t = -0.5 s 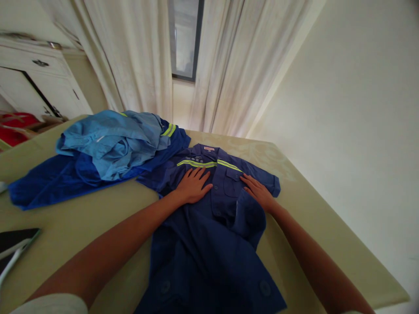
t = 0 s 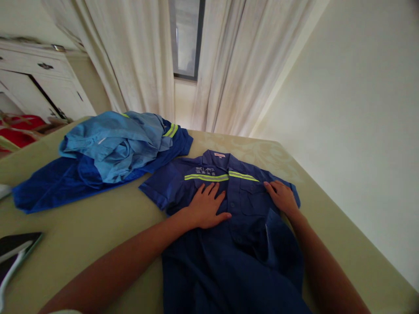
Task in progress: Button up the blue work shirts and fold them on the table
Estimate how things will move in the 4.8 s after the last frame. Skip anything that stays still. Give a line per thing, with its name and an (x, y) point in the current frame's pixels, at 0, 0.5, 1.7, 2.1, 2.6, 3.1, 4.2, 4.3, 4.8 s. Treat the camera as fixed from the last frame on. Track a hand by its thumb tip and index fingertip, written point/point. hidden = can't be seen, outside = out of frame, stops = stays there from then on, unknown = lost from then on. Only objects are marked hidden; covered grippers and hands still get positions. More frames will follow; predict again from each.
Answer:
navy work shirt with yellow reflective stripe: (229, 222) (234, 229) (214, 200) (214, 201) (215, 215) (216, 218) (227, 269) (227, 271) (226, 293)
left hand: (231, 213)/(226, 192) (174, 178)/(168, 173) (192, 182)/(193, 172) (191, 206)/(186, 209) (119, 302)/(153, 272) (102, 285)/(116, 246) outside/(124, 280) outside/(126, 295) outside
right hand: (265, 183)/(267, 192) (269, 187)/(275, 197) (250, 162)/(249, 161) (271, 189)/(255, 185) (315, 279)/(304, 261) (292, 298)/(291, 264) outside/(345, 288) outside/(344, 300) outside

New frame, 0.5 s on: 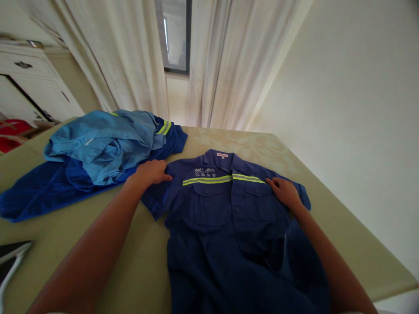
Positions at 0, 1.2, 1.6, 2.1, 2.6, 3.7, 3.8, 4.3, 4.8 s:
navy work shirt with yellow reflective stripe: (232, 222) (211, 196) (210, 198) (213, 212) (213, 214) (223, 259) (224, 263) (226, 292) (216, 240)
left hand: (169, 177)/(163, 171) (188, 179)/(189, 169) (187, 204)/(182, 207) (118, 304)/(151, 272) (99, 289)/(110, 250) outside/(120, 283) outside/(123, 297) outside (140, 178)/(126, 172)
right hand: (265, 179)/(271, 189) (246, 155)/(245, 155) (267, 181)/(251, 178) (312, 265)/(301, 249) (290, 285)/(288, 253) (336, 313)/(340, 271) outside/(339, 283) outside (253, 243)/(251, 212)

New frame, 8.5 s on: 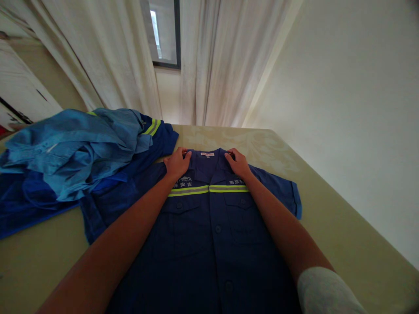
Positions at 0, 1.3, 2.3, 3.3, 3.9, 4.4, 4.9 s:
left hand: (189, 153)/(187, 151) (189, 155)/(193, 150) (190, 155)/(194, 152) (190, 156)/(194, 153) (190, 155)/(192, 146) (199, 161)/(198, 152) (199, 162)/(198, 152)
right hand: (225, 154)/(226, 153) (224, 159)/(227, 153) (222, 157)/(224, 157) (222, 157)/(224, 157) (223, 155)/(223, 150) (219, 160)/(219, 152) (219, 161)/(219, 153)

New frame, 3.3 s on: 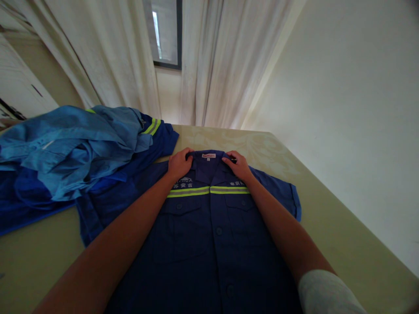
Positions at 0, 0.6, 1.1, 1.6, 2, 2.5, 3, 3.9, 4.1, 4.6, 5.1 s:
left hand: (191, 156)/(194, 153) (190, 155)/(192, 146) (200, 162)/(198, 153) (200, 163)/(198, 153) (200, 163)/(197, 153) (196, 164)/(196, 151) (209, 159)/(211, 148) (210, 152)/(211, 151) (210, 152)/(213, 150) (217, 176)/(215, 164) (214, 171)/(213, 159)
right hand: (223, 158)/(224, 158) (224, 157)/(224, 151) (219, 161)/(219, 153) (219, 162)/(219, 154) (219, 162)/(219, 154) (222, 157)/(224, 145) (223, 162)/(211, 148) (233, 156)/(239, 161) (235, 153)/(240, 158) (237, 157)/(240, 160) (259, 174)/(265, 178)

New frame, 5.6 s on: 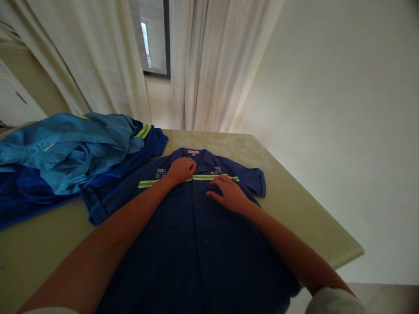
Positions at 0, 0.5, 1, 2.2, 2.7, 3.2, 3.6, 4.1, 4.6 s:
navy work shirt with yellow reflective stripe: (194, 218) (196, 211) (194, 211) (193, 212) (192, 212) (195, 206) stops
left hand: (197, 165)/(195, 167) (199, 166)/(199, 159) (157, 161)/(162, 156) (123, 149)/(127, 147) (147, 164)/(140, 153) (180, 169)/(181, 160) (194, 173)/(197, 169) (199, 169)/(200, 173) (198, 168)/(199, 172)
right hand: (211, 190)/(213, 186) (195, 195)/(198, 192) (196, 194)/(195, 192) (197, 194)/(196, 192) (197, 193)/(195, 192) (197, 181)/(197, 180) (200, 181)/(197, 179) (201, 179)/(199, 178) (201, 177)/(200, 177)

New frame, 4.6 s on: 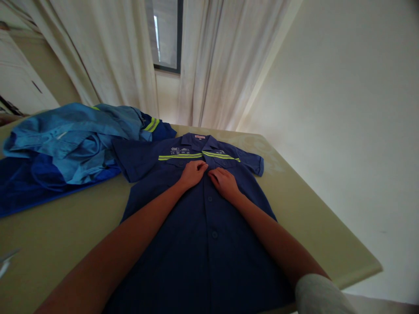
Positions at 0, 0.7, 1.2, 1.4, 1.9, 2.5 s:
left hand: (207, 165)/(207, 169) (206, 167)/(209, 169) (206, 176)/(209, 178) (208, 175)/(210, 179) (215, 180)/(208, 186) (217, 175)/(210, 183)
right hand: (209, 175)/(208, 175) (210, 175)/(211, 176) (209, 197)/(210, 194) (209, 202)/(209, 199) (210, 199)/(210, 200) (212, 194)/(216, 196)

